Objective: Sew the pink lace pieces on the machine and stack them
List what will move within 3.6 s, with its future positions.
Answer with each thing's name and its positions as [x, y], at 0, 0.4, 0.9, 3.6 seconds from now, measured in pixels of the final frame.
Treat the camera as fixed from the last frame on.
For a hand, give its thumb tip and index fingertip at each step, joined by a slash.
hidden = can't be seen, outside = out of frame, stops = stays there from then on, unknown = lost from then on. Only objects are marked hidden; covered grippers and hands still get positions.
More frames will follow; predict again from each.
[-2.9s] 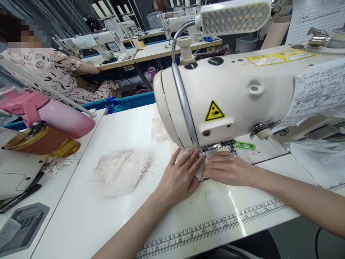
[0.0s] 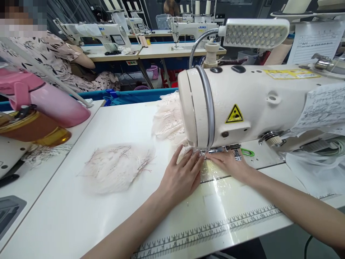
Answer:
pink lace piece: [118, 168] [118, 168] [118, 168] [157, 201]
left hand: [201, 171]/[205, 158] [200, 169]/[205, 157] [200, 169]/[203, 156] [158, 182]/[157, 189]
right hand: [211, 155]/[207, 158] [212, 158]/[206, 154] [209, 164]/[206, 157] [219, 152]/[216, 153]

